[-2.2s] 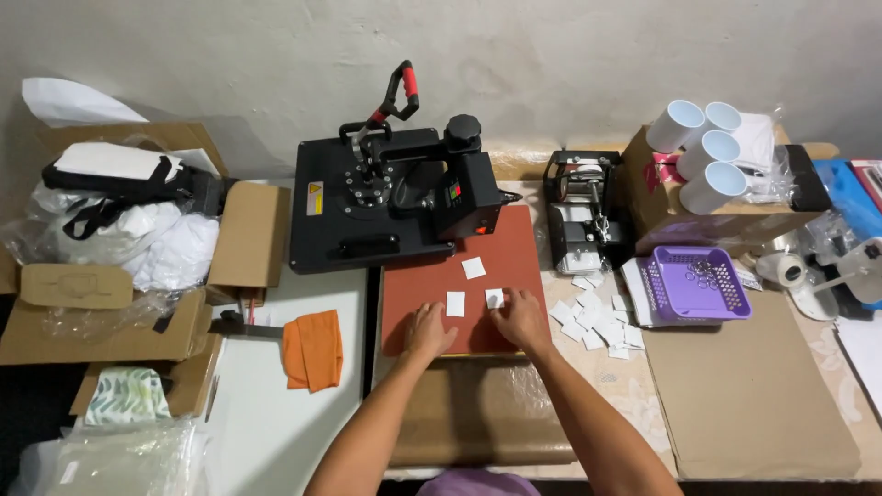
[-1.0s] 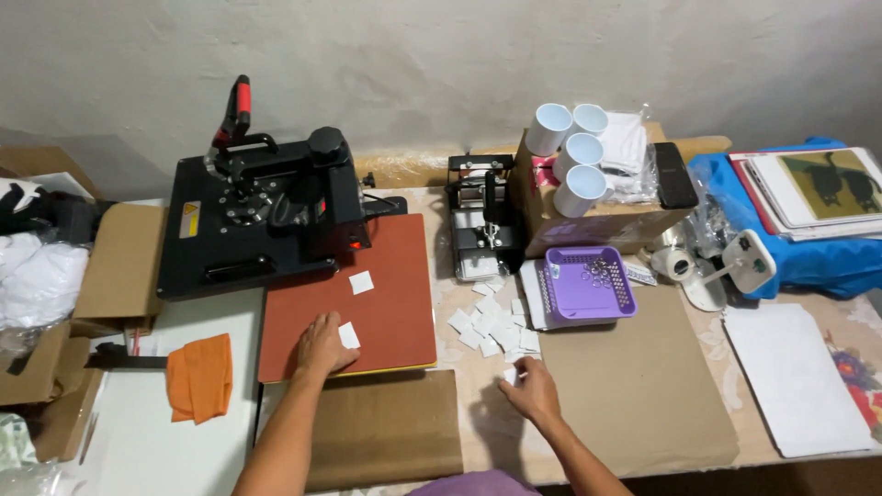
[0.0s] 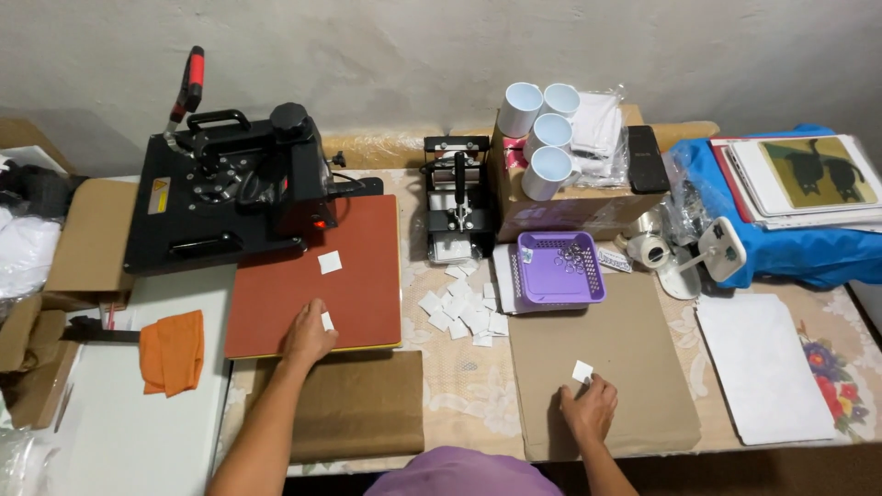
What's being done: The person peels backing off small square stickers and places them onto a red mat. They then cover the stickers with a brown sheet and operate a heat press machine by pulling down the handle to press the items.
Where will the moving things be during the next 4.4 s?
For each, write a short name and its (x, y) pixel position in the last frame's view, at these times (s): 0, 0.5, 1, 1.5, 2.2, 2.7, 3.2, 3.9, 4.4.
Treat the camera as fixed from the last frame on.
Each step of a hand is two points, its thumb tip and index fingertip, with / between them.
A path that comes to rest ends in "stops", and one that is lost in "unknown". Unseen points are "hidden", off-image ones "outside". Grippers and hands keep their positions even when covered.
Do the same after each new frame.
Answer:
small white square paper piece: (582, 371) (573, 373) (594, 384) (586, 404) (605, 382) (625, 362) (684, 361) (701, 362) (689, 358)
small white rectangular paper piece: (327, 321) (526, 370) (545, 369) (545, 369) (545, 369) (545, 369) hidden hidden hidden
small white square paper piece: (329, 262) (329, 262) (329, 262) (324, 264) (526, 356) (571, 351) stops
left hand: (331, 332)/(324, 316) (523, 370)/(514, 346) (372, 298)/(363, 294) (342, 264)/(299, 276) (538, 364)/(512, 363) (632, 393)/(617, 346) (704, 388)/(673, 343) (686, 371)/(677, 360) (716, 398)/(684, 338)
right hand: (564, 386)/(595, 375) (564, 378)/(579, 363) (585, 388)/(600, 373) (578, 405)/(597, 390) (601, 389)/(612, 367) (623, 379)/(633, 342) (701, 382)/(701, 348) (721, 375)/(735, 352) (705, 358)/(693, 343)

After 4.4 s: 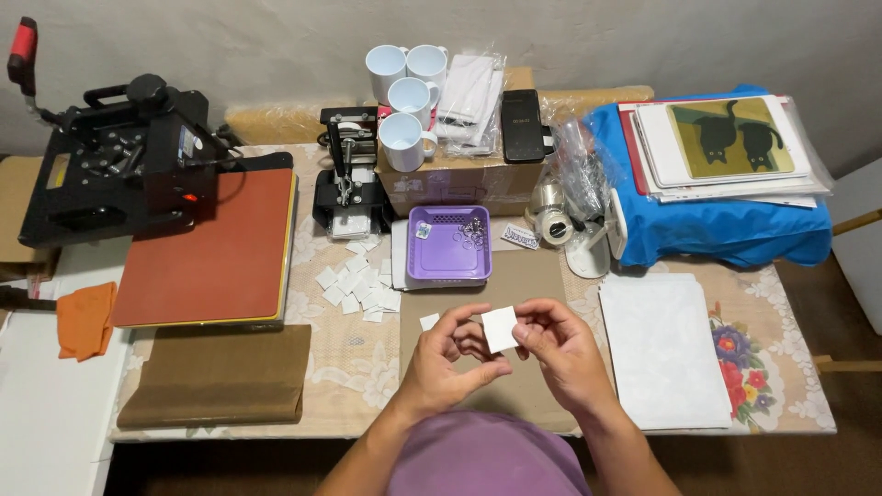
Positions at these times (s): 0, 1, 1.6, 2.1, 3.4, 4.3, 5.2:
small white square paper piece: (499, 329) (507, 360) (514, 362) (512, 353) (507, 385) (486, 348) (500, 311)
left hand: (510, 371)/(493, 308) (518, 389)/(508, 337) (531, 379)/(532, 326) (516, 381)/(507, 326) (501, 383)/(520, 362) (487, 371)/(499, 338) (513, 331)/(500, 300)
right hand: (518, 330)/(516, 314) (535, 375)/(551, 359) (536, 362)/(560, 334) (528, 368)/(536, 331) (524, 389)/(527, 381) (513, 359)/(509, 358) (505, 335)/(512, 332)

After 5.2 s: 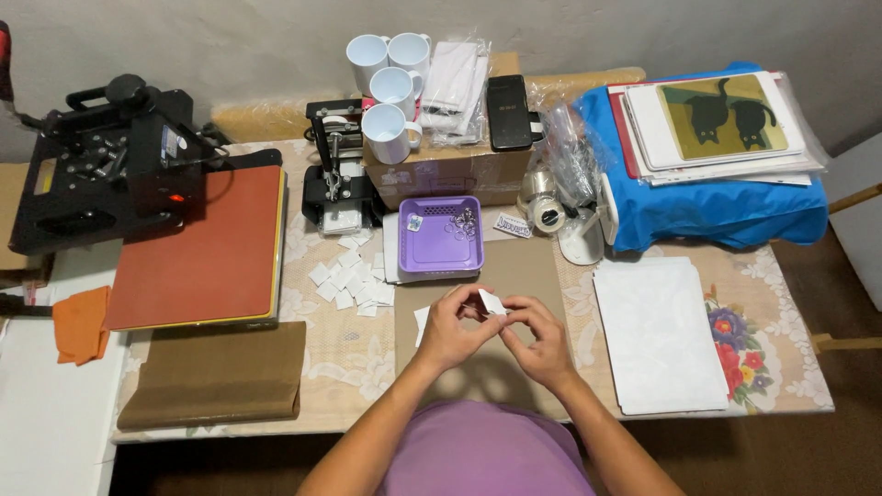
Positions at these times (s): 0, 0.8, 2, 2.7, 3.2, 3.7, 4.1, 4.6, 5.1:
small white square paper piece: (492, 303) (518, 307) (513, 325) (517, 324) (515, 324) (510, 318) (476, 294) (500, 284) (522, 250)
left hand: (506, 323)/(492, 292) (510, 335)/(509, 300) (506, 348)/(511, 314) (507, 351)/(512, 319) (507, 353)/(512, 320) (502, 345)/(508, 313) (473, 317)/(469, 289) (494, 299)/(493, 287) (444, 320)/(443, 315)
right hand: (498, 327)/(505, 323) (517, 327)/(515, 320) (518, 339)/(516, 337) (517, 340)/(516, 343) (516, 342)/(515, 345) (510, 335)/(510, 337) (516, 326)/(515, 326) (493, 362)/(489, 360) (508, 360)/(504, 357)

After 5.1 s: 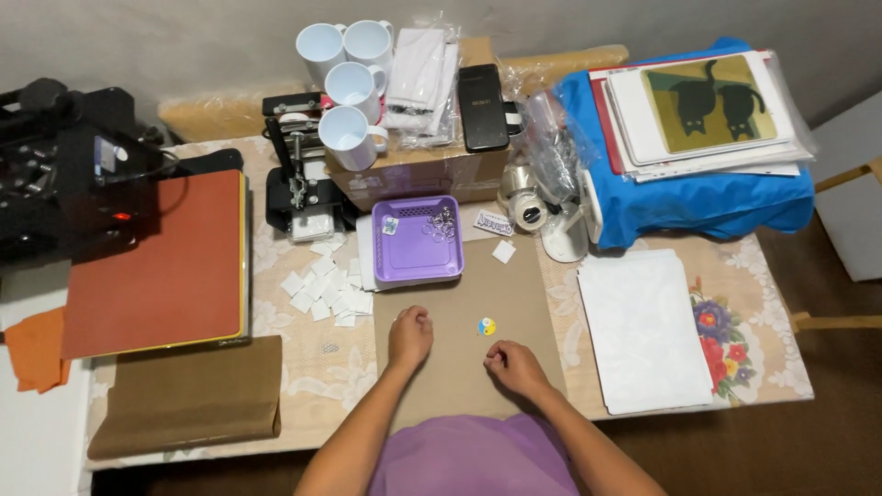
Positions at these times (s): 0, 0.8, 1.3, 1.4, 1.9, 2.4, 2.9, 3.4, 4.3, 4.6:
small white rectangular paper piece: (414, 346) (429, 347) (459, 383) (468, 390) (481, 391) (469, 413) (475, 450) (468, 446) stops
left hand: (427, 321)/(426, 315) (440, 357)/(420, 337) (464, 378)/(450, 332) (471, 385)/(450, 331) (466, 367)/(459, 352) (476, 406)/(477, 346) (495, 420)/(486, 362) (480, 424)/(475, 354) (474, 426)/(480, 352) (477, 429)/(482, 355)
right hand: (493, 360)/(489, 356) (477, 368)/(474, 360) (479, 379)/(478, 333) (489, 384)/(489, 336) (503, 373)/(498, 366) (507, 380)/(501, 352) (482, 412)/(499, 401) (492, 403)/(526, 391) (502, 393)/(523, 403) (498, 397)/(508, 400)

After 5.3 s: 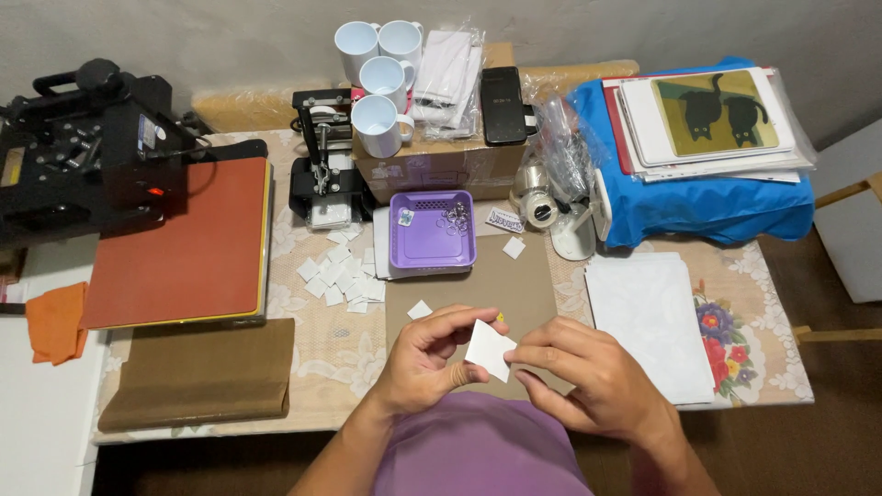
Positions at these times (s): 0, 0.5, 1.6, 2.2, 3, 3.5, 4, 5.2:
small white rectangular paper piece: (491, 350) (489, 343) (486, 329) (501, 309) (455, 294) (450, 319) (516, 255) (513, 247)
small white square paper piece: (419, 311) (419, 311) (419, 311) (419, 311) (419, 311) (419, 311) (419, 311) (424, 334)
dark green oblong tag: hidden hidden hidden (490, 318) (517, 319) (524, 305) (525, 320) (525, 320)
left hand: (490, 375)/(497, 314) (479, 344)/(500, 314) (480, 332)/(482, 296) (521, 323)/(501, 286) (473, 305)/(453, 283) (443, 314)/(441, 305) (496, 286)/(486, 280) (419, 351)/(417, 339)
right hand: (517, 372)/(506, 358) (514, 360)/(520, 357) (515, 368)/(515, 355) (548, 300)/(501, 294) (511, 329)/(515, 302) (515, 319)/(526, 296) (535, 349)/(534, 346) (515, 264)/(526, 238)

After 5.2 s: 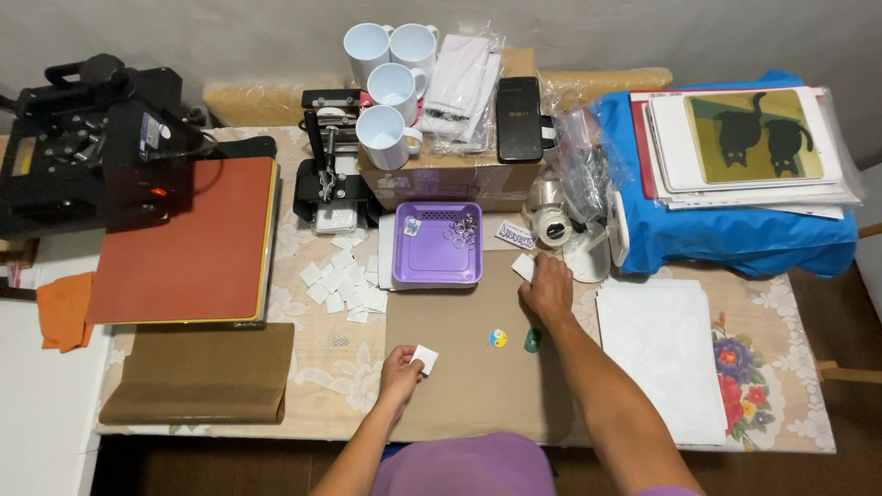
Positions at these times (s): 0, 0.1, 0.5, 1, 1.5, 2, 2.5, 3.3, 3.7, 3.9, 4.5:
small white rectangular paper piece: (525, 267) (527, 270) (560, 285) stops
small white square paper piece: (425, 360) (420, 362) (440, 354) (488, 358) (477, 441) outside (515, 424) (478, 421) (465, 430) (440, 475) outside
left hand: (421, 365)/(420, 351) (416, 368)/(415, 354) (439, 356)/(436, 347) (490, 370)/(484, 318) (472, 398)/(482, 343) (463, 406)/(506, 381) (459, 344)/(489, 350) (499, 362)/(488, 327) (488, 368)/(488, 323) (475, 382)/(481, 329) (478, 411)/(497, 344)
right hand: (526, 282)/(539, 255) (529, 286)/(546, 261) (532, 303)/(547, 291) (498, 343)/(502, 322) (513, 374)/(501, 366) (499, 416)/(523, 411) (508, 369)/(523, 353) (486, 362)/(495, 358) (497, 370)/(490, 345) (504, 390)/(503, 374) (496, 388)/(503, 399)

